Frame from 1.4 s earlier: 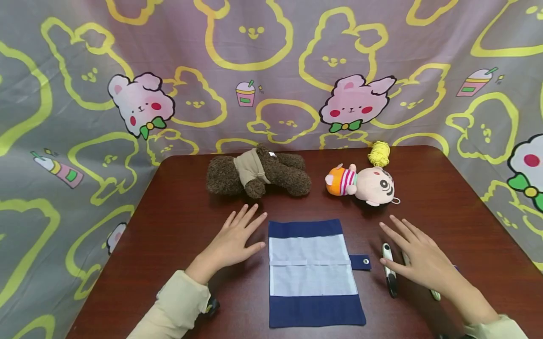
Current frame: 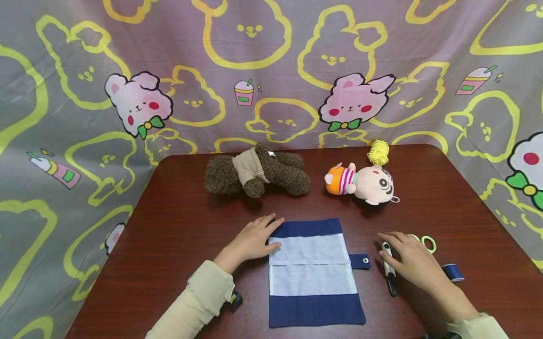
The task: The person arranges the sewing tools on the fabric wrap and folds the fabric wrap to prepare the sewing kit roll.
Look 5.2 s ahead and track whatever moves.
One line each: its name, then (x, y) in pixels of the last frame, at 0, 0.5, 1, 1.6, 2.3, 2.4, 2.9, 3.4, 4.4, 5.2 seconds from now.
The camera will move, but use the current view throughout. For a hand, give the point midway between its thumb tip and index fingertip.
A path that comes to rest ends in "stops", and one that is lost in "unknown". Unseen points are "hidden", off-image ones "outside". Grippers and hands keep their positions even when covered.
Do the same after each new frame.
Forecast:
white and black thread snips: (389, 268) (389, 268) (389, 268) (389, 268) (387, 268) (387, 267) (382, 261) (348, 237) (321, 228) (322, 230)
right hand: (380, 245) (380, 246) (379, 249) (381, 249) (381, 249) (381, 249) (377, 240) (345, 214) (315, 208) (314, 210)

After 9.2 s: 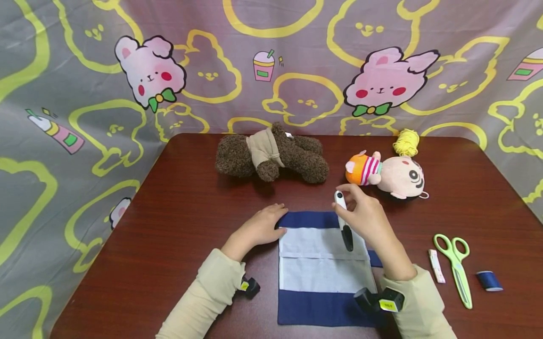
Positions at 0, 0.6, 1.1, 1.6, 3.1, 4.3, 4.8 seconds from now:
white and black thread snips: (344, 220) (344, 221) (344, 221) (343, 221) (406, 240) (402, 252) (400, 252)
right hand: (336, 199) (336, 199) (336, 199) (336, 199) (400, 218) (397, 234) (397, 235)

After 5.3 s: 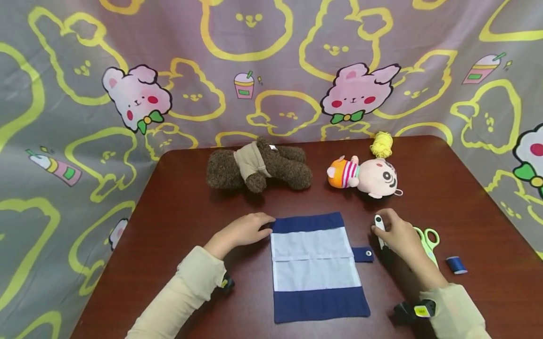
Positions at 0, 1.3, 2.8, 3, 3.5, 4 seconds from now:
white and black thread snips: (382, 239) (310, 226) (301, 252) (301, 256) stops
left hand: (274, 226) (290, 249) (293, 248) (293, 247) (291, 246) (290, 240)
right hand: (377, 222) (314, 209) (300, 230) (299, 234) stops

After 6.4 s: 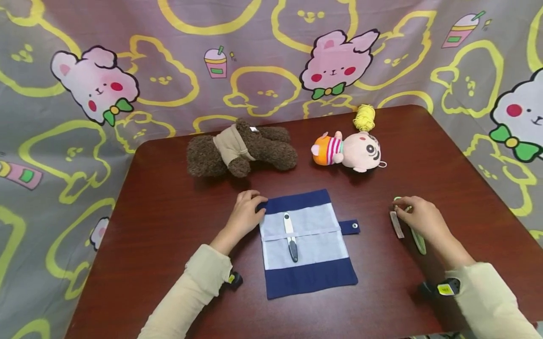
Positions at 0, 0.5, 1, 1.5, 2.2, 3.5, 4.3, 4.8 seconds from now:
small pink and white stick: (396, 224) (396, 224) (395, 228) (392, 222) (355, 207) (302, 220) (304, 233) (305, 235)
left hand: (266, 205) (273, 210) (273, 215) (269, 219) stops
right hand: (395, 208) (392, 214) (388, 216) (391, 218) (352, 196) (301, 212) (302, 222) (300, 224)

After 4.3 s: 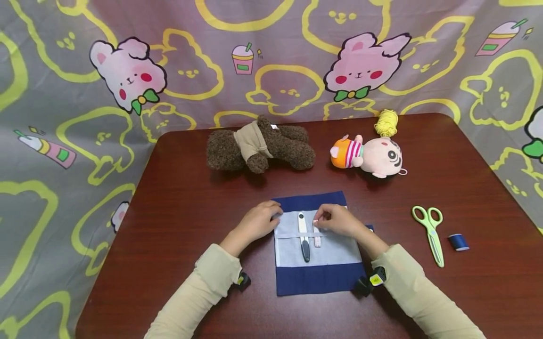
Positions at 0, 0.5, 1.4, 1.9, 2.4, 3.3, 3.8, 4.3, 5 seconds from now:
light green scissors: (432, 232) (432, 232) (432, 232) (432, 232) (436, 230) (376, 201) (338, 196) (330, 203) (329, 218)
right hand: (316, 223) (314, 225) (417, 201) (435, 208) (438, 210) (384, 179) (344, 175) (336, 184) (333, 198)

